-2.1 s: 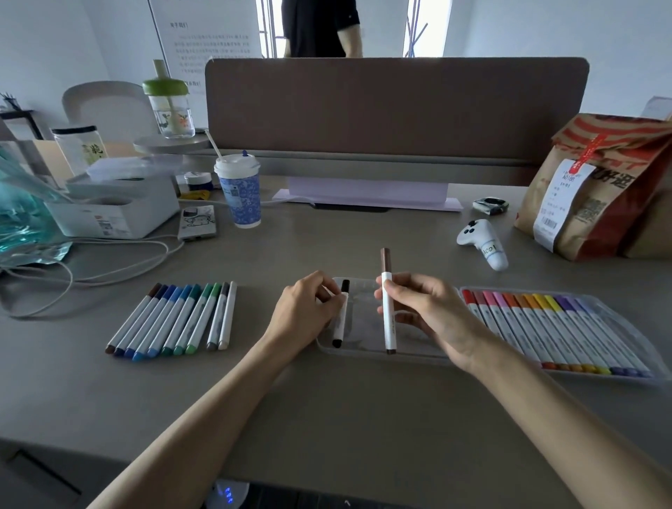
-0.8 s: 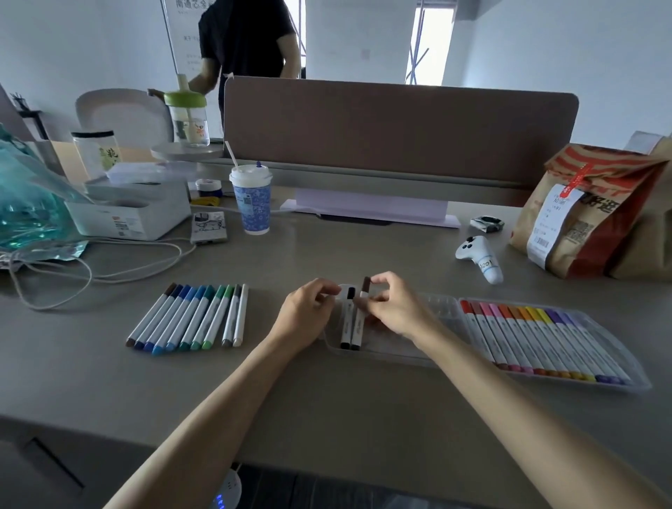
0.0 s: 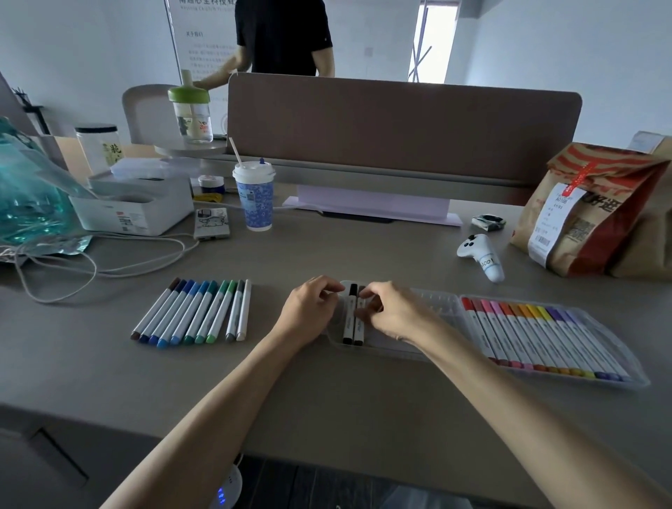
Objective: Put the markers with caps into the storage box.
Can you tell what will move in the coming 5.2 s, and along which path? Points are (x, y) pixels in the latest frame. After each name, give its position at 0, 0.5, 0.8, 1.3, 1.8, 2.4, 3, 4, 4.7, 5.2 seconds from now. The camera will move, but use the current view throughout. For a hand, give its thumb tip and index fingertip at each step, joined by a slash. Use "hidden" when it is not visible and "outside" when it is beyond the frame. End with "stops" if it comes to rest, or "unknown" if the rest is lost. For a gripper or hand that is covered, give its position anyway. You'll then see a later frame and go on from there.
light brown-capped marker: (154, 309) (154, 309) (154, 309) (148, 308) (102, 297) (79, 299) (77, 299) (369, 291) (372, 307) (371, 318)
navy-capped marker: (163, 311) (163, 311) (163, 311) (163, 311) (163, 311) (158, 309) (139, 280) (420, 278) (415, 288) (412, 291)
left hand: (330, 292)/(341, 287) (269, 296)/(282, 289) (145, 295)/(148, 300) (147, 300)/(138, 309) (106, 298)/(108, 312) (88, 304)/(93, 310) (87, 303)/(92, 308) (371, 289)/(365, 302) (378, 303)/(374, 279) (375, 309)/(374, 292)
right hand: (361, 312)/(357, 294) (298, 296)/(295, 289) (220, 299)/(218, 295) (195, 297)/(192, 295) (172, 292)/(174, 299) (141, 307)/(172, 298) (126, 283)/(142, 278) (420, 260)/(407, 268) (417, 271)/(405, 274) (411, 276)/(401, 280)

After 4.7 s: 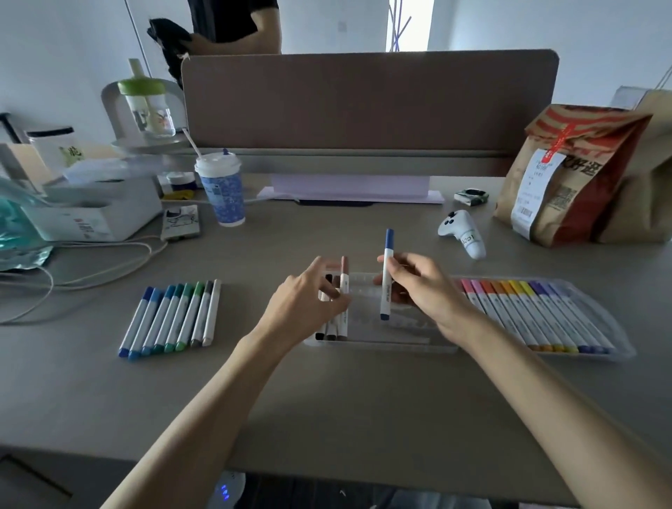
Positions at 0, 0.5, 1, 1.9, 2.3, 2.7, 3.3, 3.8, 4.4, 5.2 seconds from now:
navy-capped marker: (386, 274) (383, 278) (366, 298) (354, 308) stops
royal blue-capped marker: (135, 321) (135, 321) (135, 321) (135, 321) (135, 321) (130, 321) (121, 322) (89, 315) (43, 315) (35, 317)
left hand: (349, 293)/(345, 268) (347, 300)/(346, 281) (338, 302)/(344, 288) (310, 289)/(317, 282) (314, 290)/(319, 283) (186, 305)/(197, 295) (118, 317)/(98, 331) (90, 318)/(99, 332) (41, 319)/(64, 316) (40, 319)/(59, 320)
right hand: (387, 256)/(376, 260) (382, 262)/(372, 267) (364, 283)/(361, 290) (346, 297)/(351, 284) (356, 305)/(353, 288) (250, 301)/(244, 293) (185, 301)/(185, 283) (175, 304)/(171, 292) (148, 305)/(157, 311) (120, 318)/(146, 301)

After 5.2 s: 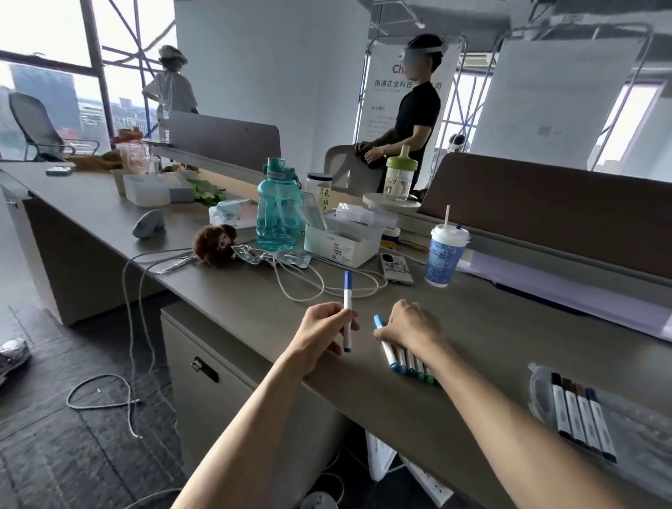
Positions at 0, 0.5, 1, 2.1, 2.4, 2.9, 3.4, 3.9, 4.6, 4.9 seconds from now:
royal blue-capped marker: (348, 311) (362, 309) (563, 353) (625, 434) (618, 434) stops
light blue-capped marker: (386, 342) (449, 320) (621, 383) outside (664, 420) (628, 433) (628, 437) stops
sky blue-capped marker: (402, 357) (402, 357) (402, 357) (402, 357) (402, 357) (402, 357) (402, 357) (402, 357) (391, 343) (390, 342)
left hand: (351, 314)/(359, 319) (366, 308)/(370, 310) (560, 354)/(564, 363) (621, 419)/(620, 392) (609, 423)/(611, 410) (584, 393)/(586, 391) (576, 392)/(582, 393) (519, 374)/(525, 373) (402, 336)/(380, 344) (396, 336)/(380, 343)
right hand: (374, 332)/(392, 327) (445, 306)/(437, 322) (618, 365)/(594, 371) outside/(652, 402) (664, 403)/(646, 407) (622, 408)/(629, 407) (621, 418)/(627, 423) (556, 379)/(552, 373) (470, 357)/(467, 340) (464, 359)/(459, 342)

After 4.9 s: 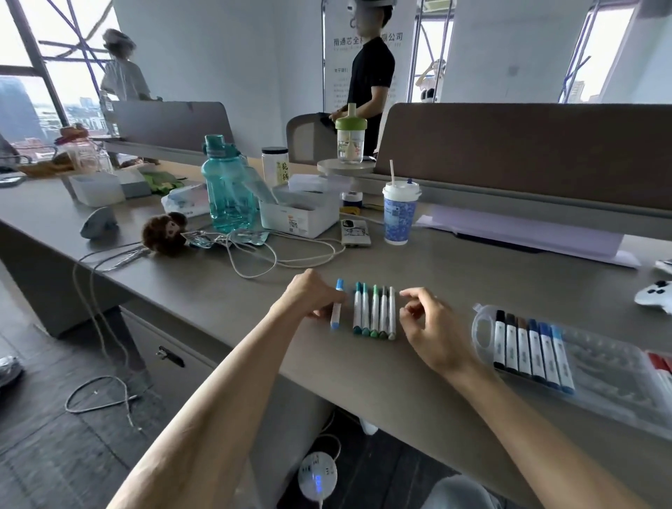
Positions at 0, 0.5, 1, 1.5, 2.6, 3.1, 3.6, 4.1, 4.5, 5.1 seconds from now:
sky blue-capped marker: (337, 304) (325, 283) (323, 283) (321, 282) (423, 292) (585, 330) (577, 353) (576, 365) stops
teal-capped marker: (358, 307) (358, 307) (355, 307) (349, 305) (491, 294) (648, 329) (636, 337) (634, 339) (629, 342) (603, 361)
left hand: (344, 297)/(329, 306) (324, 279)/(330, 287) (325, 278)/(329, 283) (323, 276)/(326, 282) (423, 288)/(426, 295) (585, 319)/(579, 329) (585, 336)/(594, 311) (583, 352)/(586, 321) (605, 379)/(584, 329) (557, 331)/(560, 323)
right hand: (404, 309)/(399, 293) (375, 295)/(371, 295) (355, 296)/(362, 300) (335, 300)/(351, 294) (474, 289)/(476, 285) (632, 305)/(634, 322) (631, 313)/(621, 329) (629, 315)/(618, 330) (625, 318)/(610, 326) (596, 340)/(603, 319)

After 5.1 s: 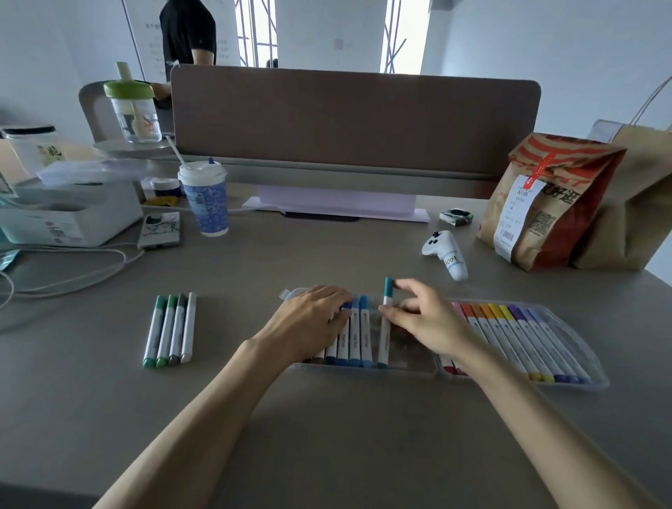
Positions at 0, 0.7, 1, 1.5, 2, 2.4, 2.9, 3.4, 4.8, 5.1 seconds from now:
teal-capped marker: (385, 322) (376, 329) (376, 331) stops
mint green-capped marker: (154, 332) (154, 332) (154, 332) (154, 332) (154, 332) (142, 335) (98, 320) (87, 323) (399, 314) (389, 316)
green-capped marker: (167, 331) (167, 331) (167, 331) (167, 331) (167, 331) (167, 331) (167, 331) (163, 330) (437, 287) (432, 293)
left hand: (348, 303)/(355, 293) (347, 303)/(355, 293) (346, 304)/(353, 294) (320, 309)/(332, 306) (147, 319)/(139, 333) (154, 326)/(132, 343) (102, 320)/(95, 328) (91, 323)/(84, 324) (411, 307)/(401, 307) (402, 311)/(388, 305)
right hand: (377, 304)/(387, 280) (368, 308)/(370, 298) (371, 316)/(373, 301) (348, 308)/(351, 303) (198, 299)/(202, 303) (186, 309)/(186, 312) (156, 317)/(174, 319) (152, 323)/(178, 327) (432, 285)/(430, 287) (430, 285)/(424, 287)

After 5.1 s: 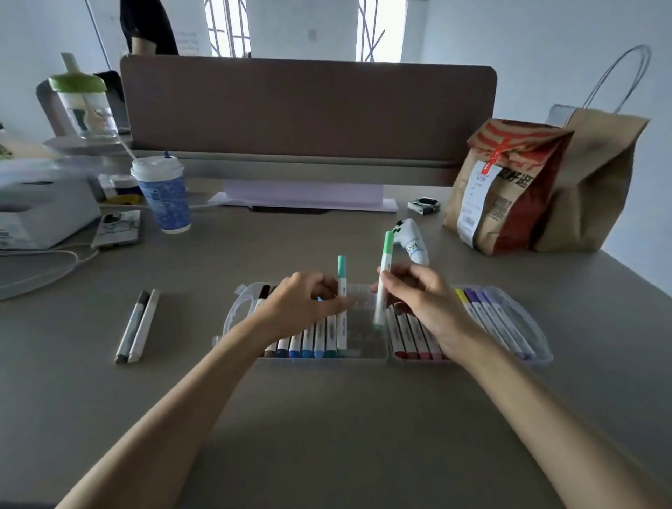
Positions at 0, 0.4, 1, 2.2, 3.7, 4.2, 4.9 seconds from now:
mint green-capped marker: (342, 305) (343, 304) (343, 323) stops
green-capped marker: (383, 280) (390, 273) (389, 275) (355, 318) stops
gray-capped marker: (132, 326) (132, 326) (132, 326) (132, 326) (132, 326) (84, 313) (62, 313)
left hand: (356, 299)/(343, 294) (353, 297)/(341, 266) (351, 310)/(347, 292) (321, 292)/(328, 288) (133, 316)/(110, 330) (85, 308)/(85, 327) (63, 314)/(61, 312)
right hand: (381, 272)/(377, 275) (389, 265)/(383, 269) (388, 267)/(383, 273) (344, 302)/(353, 296) (171, 319)/(171, 310) (173, 317)/(170, 314) (139, 316)/(171, 320)

